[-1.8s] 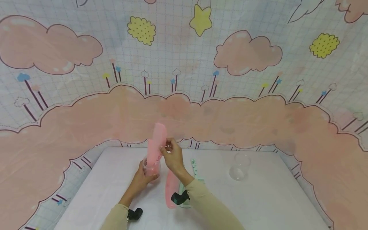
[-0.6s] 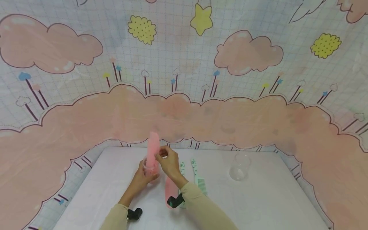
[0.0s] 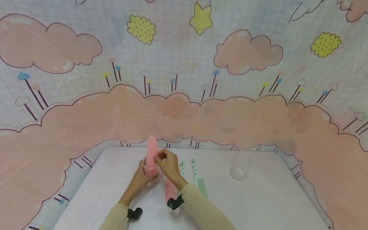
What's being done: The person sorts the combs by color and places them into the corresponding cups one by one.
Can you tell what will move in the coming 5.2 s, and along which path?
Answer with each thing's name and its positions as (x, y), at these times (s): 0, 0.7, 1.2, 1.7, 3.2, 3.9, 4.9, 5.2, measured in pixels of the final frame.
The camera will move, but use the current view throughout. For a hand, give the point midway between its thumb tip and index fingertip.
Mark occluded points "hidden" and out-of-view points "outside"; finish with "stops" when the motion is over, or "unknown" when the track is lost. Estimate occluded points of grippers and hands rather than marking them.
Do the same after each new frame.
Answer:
right hand: (152, 156) (153, 155) (160, 154) (167, 158) (171, 169) (168, 174) (162, 183) (164, 184)

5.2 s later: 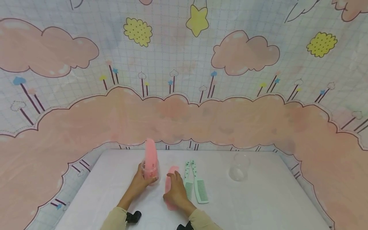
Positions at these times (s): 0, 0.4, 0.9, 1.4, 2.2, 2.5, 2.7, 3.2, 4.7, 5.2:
pink comb: (170, 186) (171, 182) (175, 183) (177, 182) (181, 180) (183, 177) (184, 175) (186, 169) (183, 155) (175, 145)
right hand: (163, 186) (163, 182) (169, 174) (172, 174) (178, 170) (181, 167) (183, 165) (185, 162) (184, 152) (176, 145)

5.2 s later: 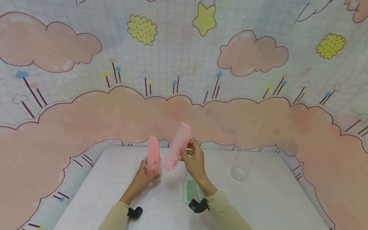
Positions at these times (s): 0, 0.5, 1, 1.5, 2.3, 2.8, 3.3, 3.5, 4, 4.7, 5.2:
pink comb: (178, 147) (171, 147) (165, 152) (161, 149) (155, 154) (153, 159) (152, 160) (152, 160) (152, 158) (153, 165) (153, 165)
left hand: (150, 165) (150, 167) (149, 173) (149, 171) (150, 171) (150, 173) (150, 172) (150, 172) (150, 169) (150, 176) (150, 176)
right hand: (178, 146) (171, 147) (166, 152) (161, 148) (156, 151) (153, 159) (152, 160) (152, 161) (152, 159) (163, 160) (183, 158)

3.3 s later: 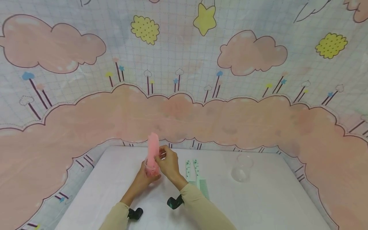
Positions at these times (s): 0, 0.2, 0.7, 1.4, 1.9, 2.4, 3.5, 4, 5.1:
right hand: (152, 153) (153, 154) (153, 153) (162, 153) (181, 152) (196, 152) (226, 155) (240, 156) (241, 161)

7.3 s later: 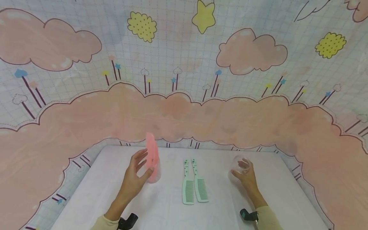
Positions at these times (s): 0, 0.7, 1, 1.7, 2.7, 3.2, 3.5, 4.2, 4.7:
green comb with patterned handle: (187, 181) (187, 181) (187, 181) (187, 181) (188, 181) (184, 182) (183, 182) (183, 178) (184, 175)
left hand: (146, 159) (169, 164) (173, 164) (178, 166) (183, 170) (182, 171) (181, 172) (182, 167) (182, 163)

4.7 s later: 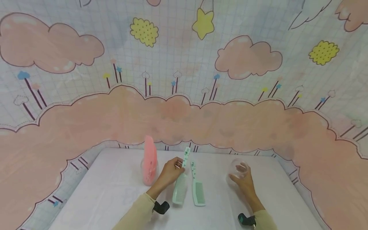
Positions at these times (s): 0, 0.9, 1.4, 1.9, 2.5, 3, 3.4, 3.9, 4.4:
green comb with patterned handle: (183, 177) (191, 165) (200, 161) (210, 155) (225, 150) (230, 146) (234, 147) (235, 151) (235, 157)
left hand: (181, 166) (187, 157) (195, 153) (205, 149) (218, 144) (224, 141) (228, 142) (229, 147) (229, 152)

